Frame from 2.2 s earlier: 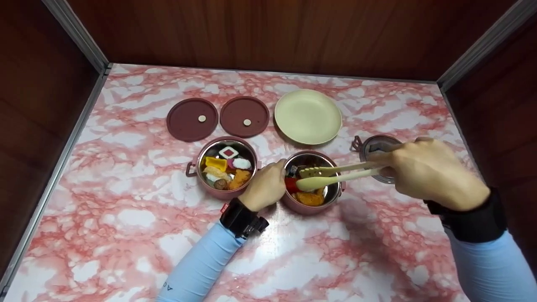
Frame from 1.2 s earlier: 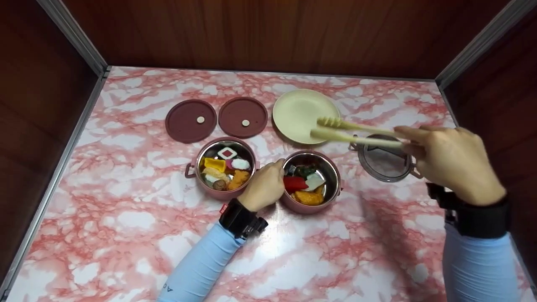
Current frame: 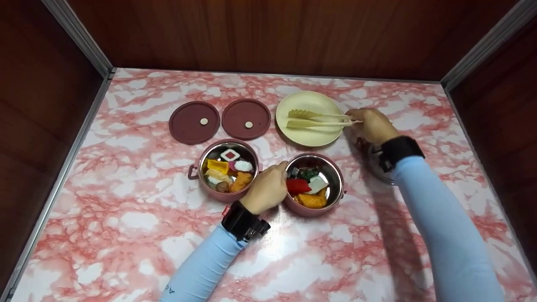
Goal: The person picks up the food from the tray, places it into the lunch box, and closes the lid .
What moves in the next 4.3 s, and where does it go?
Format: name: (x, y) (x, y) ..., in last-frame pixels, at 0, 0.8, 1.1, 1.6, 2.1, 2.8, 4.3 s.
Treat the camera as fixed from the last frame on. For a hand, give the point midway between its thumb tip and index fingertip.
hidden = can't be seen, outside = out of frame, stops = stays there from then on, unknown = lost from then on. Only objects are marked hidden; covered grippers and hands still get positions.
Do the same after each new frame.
maroon lid with white knob: (195, 122) (195, 122) (195, 122) (195, 122) (195, 122) (195, 122) (199, 100)
left hand: (291, 163) (291, 163) (291, 163) (291, 163) (291, 163) (205, 108) (177, 99)
right hand: (351, 122) (350, 110) (355, 116) (346, 162) (340, 169) stops

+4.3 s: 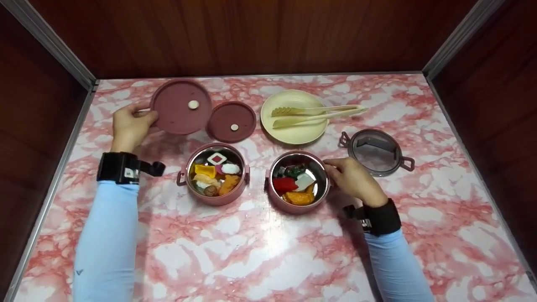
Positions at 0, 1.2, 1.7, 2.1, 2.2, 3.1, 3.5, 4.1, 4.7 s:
maroon lid with white knob: (181, 107) (304, 173) (299, 176) stops
left hand: (160, 107) (284, 154) (282, 163) (281, 165) (281, 164) (290, 171) (290, 172) (294, 175) (294, 176)
right hand: (326, 164) (334, 155) (329, 166) (329, 169) (329, 169) (322, 174) (322, 175) (321, 170) (319, 175)

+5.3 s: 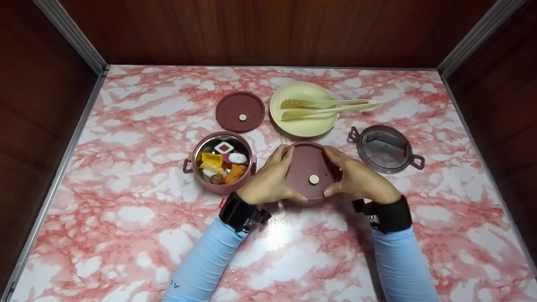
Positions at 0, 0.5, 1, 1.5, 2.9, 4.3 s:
maroon lid with white knob: (309, 170) (307, 170) (307, 170) (308, 169) (303, 161) (303, 161)
maroon lid with white knob: (240, 112) (240, 112) (240, 112) (240, 112) (241, 112) (218, 112)
left hand: (304, 169) (305, 169) (304, 169) (303, 169) (223, 107) (194, 106)

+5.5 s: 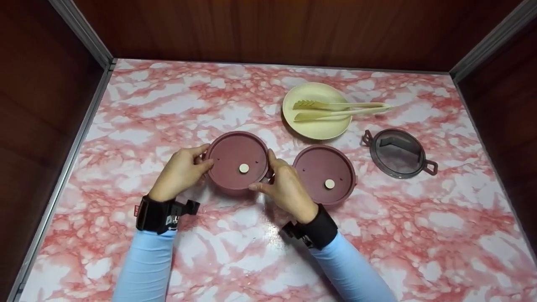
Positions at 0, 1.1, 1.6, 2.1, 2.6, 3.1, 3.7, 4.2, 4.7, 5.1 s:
left hand: (217, 150) (226, 156) (227, 157) (229, 153) (235, 156) (235, 156) (230, 157) (231, 141) (231, 134) (231, 133)
right hand: (265, 165) (258, 155) (253, 155) (256, 149) (260, 152) (261, 154) (260, 149) (260, 147) (255, 137) (256, 137)

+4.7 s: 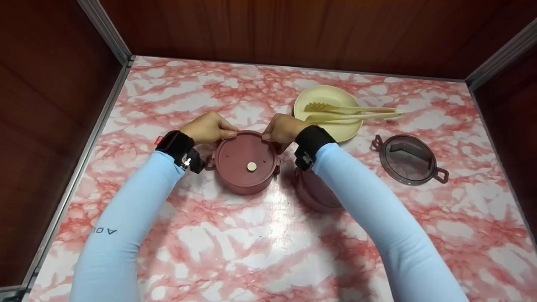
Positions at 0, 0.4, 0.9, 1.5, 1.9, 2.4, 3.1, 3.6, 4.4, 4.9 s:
left hand: (242, 133) (243, 132) (235, 137) (238, 142) (238, 153) (237, 153) (231, 155) (227, 158) (228, 154) (225, 149)
right hand: (266, 137) (267, 137) (275, 152) (270, 149) (270, 156) (269, 157) (273, 162) (271, 159) (271, 159) (273, 153)

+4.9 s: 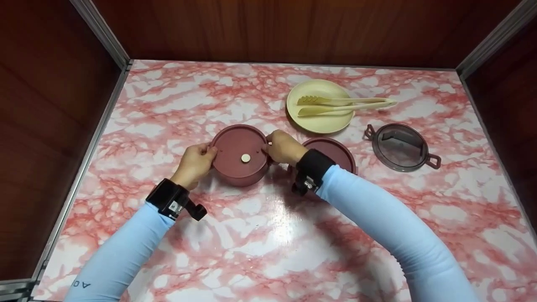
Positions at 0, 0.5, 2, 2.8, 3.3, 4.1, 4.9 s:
maroon lid with white knob: (240, 151) (258, 127) (330, 154) stops
maroon steel-lined lunch box tier with mixed food: (240, 159) (258, 136) (329, 162) stops
left hand: (221, 143) (238, 122) (309, 142) (312, 153) (313, 156) (300, 152) (289, 155)
right hand: (267, 145) (288, 117) (364, 149) (363, 162) (360, 156) (367, 163) (373, 171)

